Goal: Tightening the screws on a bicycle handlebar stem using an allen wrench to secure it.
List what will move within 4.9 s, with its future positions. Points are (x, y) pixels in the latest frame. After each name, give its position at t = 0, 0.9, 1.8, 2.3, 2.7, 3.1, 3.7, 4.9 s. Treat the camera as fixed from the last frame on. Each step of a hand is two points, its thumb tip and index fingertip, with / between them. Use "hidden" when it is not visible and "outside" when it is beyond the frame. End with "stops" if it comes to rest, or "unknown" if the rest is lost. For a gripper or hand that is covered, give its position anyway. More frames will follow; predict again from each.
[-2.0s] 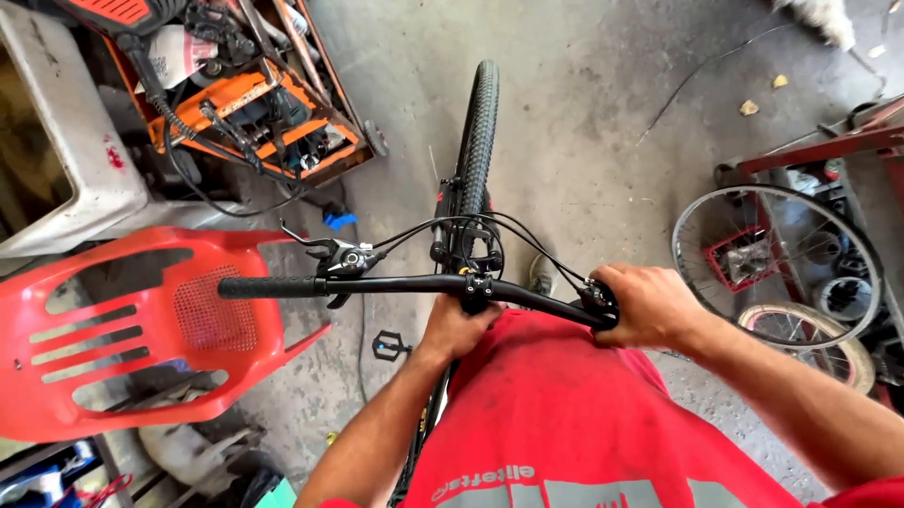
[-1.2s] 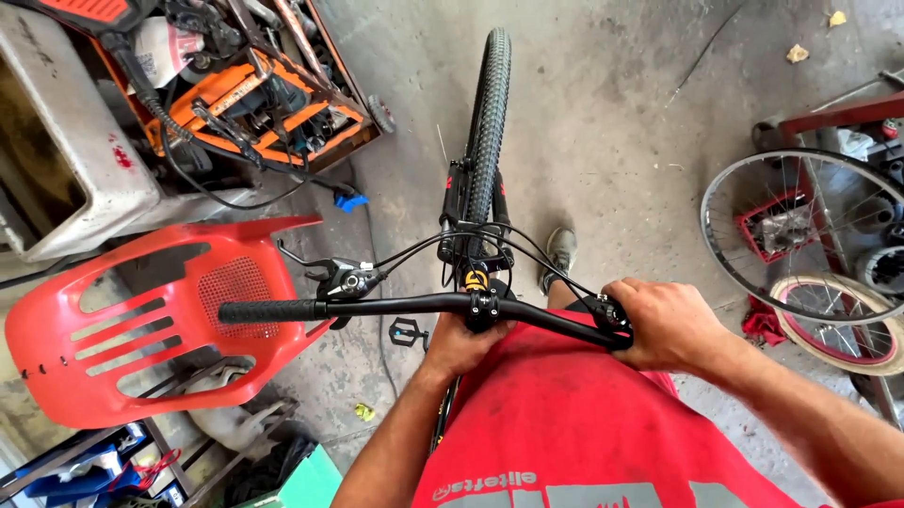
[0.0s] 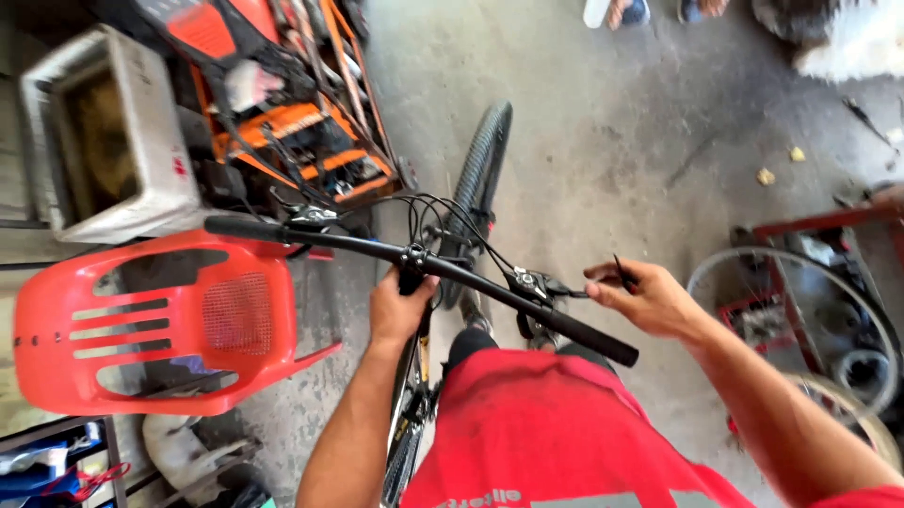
black mountain bicycle: (414, 262) (401, 259) (390, 266) (405, 257) (412, 268) (421, 279) (423, 278) (427, 273)
red and black folding allen wrench: hidden (536, 297) (521, 290) (491, 219) (418, 224) (416, 237) (409, 247) (420, 243)
left hand: (436, 276)/(418, 269) (430, 277)/(415, 251) (316, 220)/(322, 220) (422, 274)/(403, 264) (426, 286)/(409, 280) (438, 298)/(419, 290) (441, 296)/(419, 290) (438, 291)/(421, 281)
right hand: (588, 291)/(587, 277) (507, 331)/(523, 281) (490, 340)/(513, 274) (508, 241)/(499, 226) (435, 227)/(437, 217) (430, 237)/(433, 236) (426, 235)/(422, 242) (445, 245)/(420, 241)

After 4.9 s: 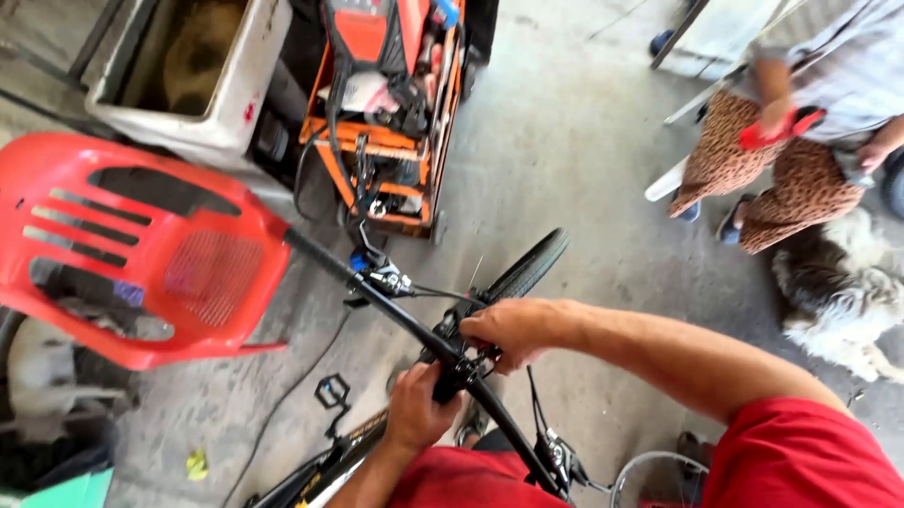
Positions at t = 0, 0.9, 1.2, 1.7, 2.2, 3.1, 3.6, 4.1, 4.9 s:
right hand: (506, 367)/(484, 348) (481, 357)/(475, 359) (483, 351)/(475, 353) (476, 351)/(469, 356) (487, 352)/(472, 354) (485, 362)/(477, 353) (466, 358)/(485, 358) (489, 359)/(498, 350) (471, 370)/(492, 352)

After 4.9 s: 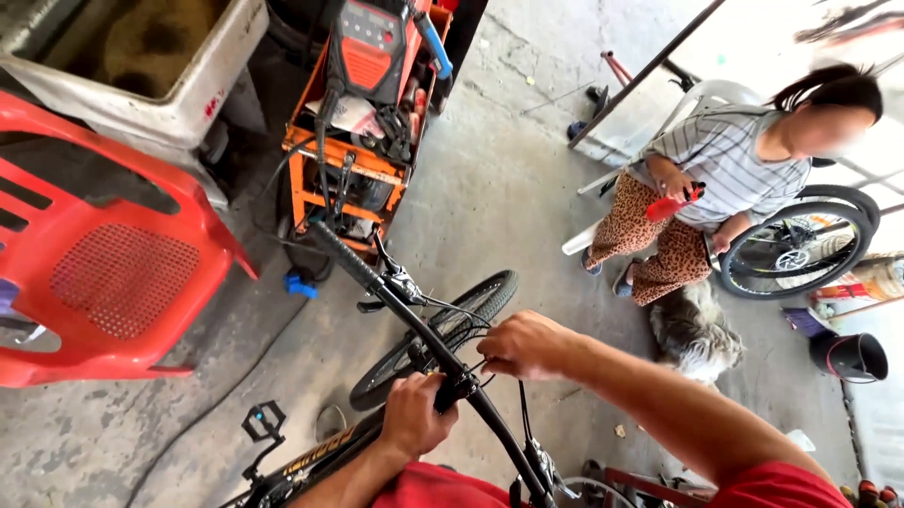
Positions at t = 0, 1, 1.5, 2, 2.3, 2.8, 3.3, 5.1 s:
black mountain bicycle: (459, 381) (451, 373) (440, 389) (444, 395) (446, 397) (451, 393) (453, 393) hidden
left hand: (456, 403)/(452, 386) (452, 400)/(439, 372) (440, 416)/(428, 398) (446, 422)/(435, 405) (448, 423)/(437, 406) (454, 422)/(442, 406) (455, 416)/(442, 406) unknown
right hand: (480, 376)/(499, 360) (472, 328)/(482, 363) (485, 363)/(488, 357) (503, 359)/(498, 366) (504, 361)/(499, 366) (507, 366)/(500, 370) (493, 388)/(492, 375) (484, 338)/(494, 323)

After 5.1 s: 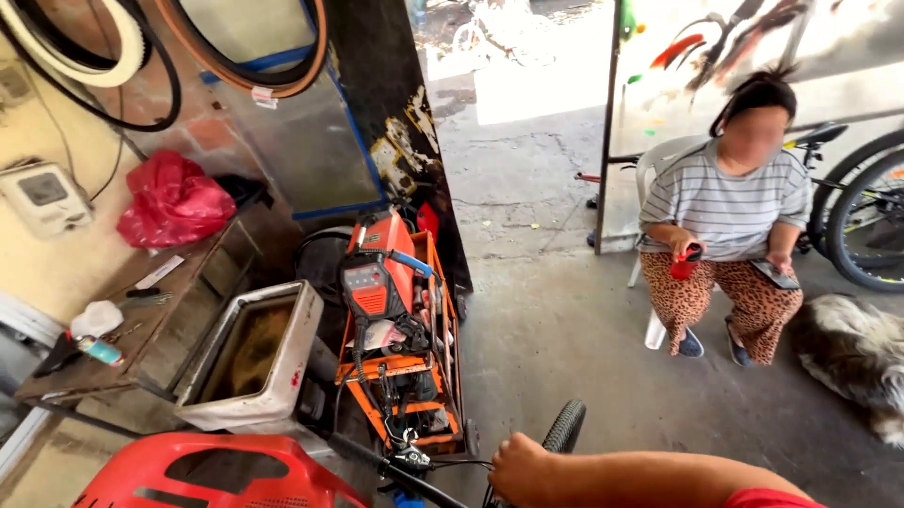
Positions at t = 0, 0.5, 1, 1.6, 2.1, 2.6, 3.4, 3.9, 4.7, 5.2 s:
red and black folding allen wrench: hidden hidden hidden (490, 494) (506, 496) (516, 495) (493, 507) outside (508, 485) (531, 504)
right hand: (497, 501)/(509, 480) outside/(505, 500) outside outside/(507, 496) outside/(509, 493) (506, 491)/(544, 501) outside/(499, 496) (467, 503)/(503, 502) (488, 491)/(521, 502) (520, 498)/(536, 506)

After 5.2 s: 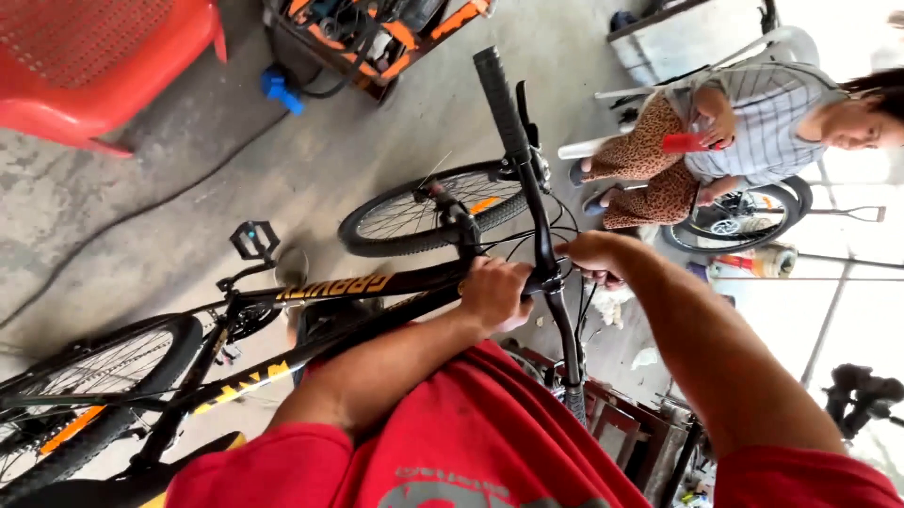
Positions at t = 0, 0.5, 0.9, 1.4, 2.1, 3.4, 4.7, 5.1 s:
black mountain bicycle: (544, 279) (522, 266) (501, 248) (502, 250) (504, 259) (517, 273) (555, 301) (545, 291)
red and black folding allen wrench: (571, 262) (587, 268) (578, 259) (571, 259) (578, 263) (597, 277) (602, 296) (590, 281)
left hand: (528, 299)/(529, 279) (513, 288)/(511, 262) (500, 270)/(490, 252) (504, 272)/(492, 255) (506, 282)/(497, 261) (511, 294)/(507, 265) (588, 282)/(589, 277) (542, 316)/(520, 292)
right hand: (556, 247)/(582, 270) (580, 279)/(579, 274) (576, 263)/(585, 260) (571, 262)/(576, 259) (563, 282)/(572, 248) (590, 265)/(601, 281) (599, 308)/(598, 287) (587, 283)/(596, 287)

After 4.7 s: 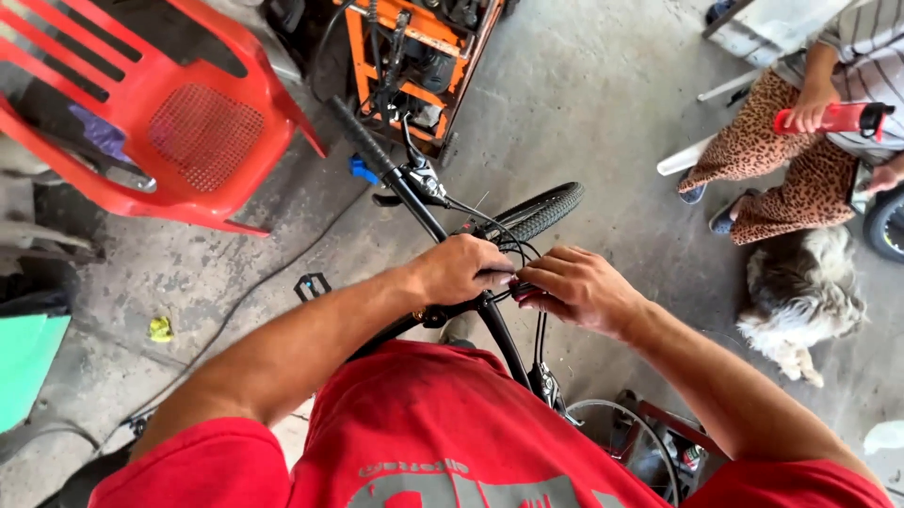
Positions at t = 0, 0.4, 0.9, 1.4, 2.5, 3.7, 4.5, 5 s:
black mountain bicycle: (473, 299) (471, 291) (473, 282) (478, 288) (460, 285) (485, 283) (440, 269) (459, 267)
red and black folding allen wrench: (524, 291) (519, 277) (509, 273) (519, 289) (486, 271) (515, 283) (467, 264) (503, 251)
left hand: (509, 276)/(519, 273) (462, 316)/(448, 294) (464, 311)/(460, 286) (467, 311)/(462, 293) (457, 307)/(454, 292) (479, 309)/(474, 289) (440, 292)/(437, 284) (457, 292)/(456, 272)
right hand: (519, 304)/(520, 281) (508, 278)/(534, 284) (498, 273)/(526, 275) (504, 300)/(521, 276) (468, 287)/(506, 296) (496, 277)/(536, 287) (452, 279)/(486, 266) (478, 248)/(500, 264)

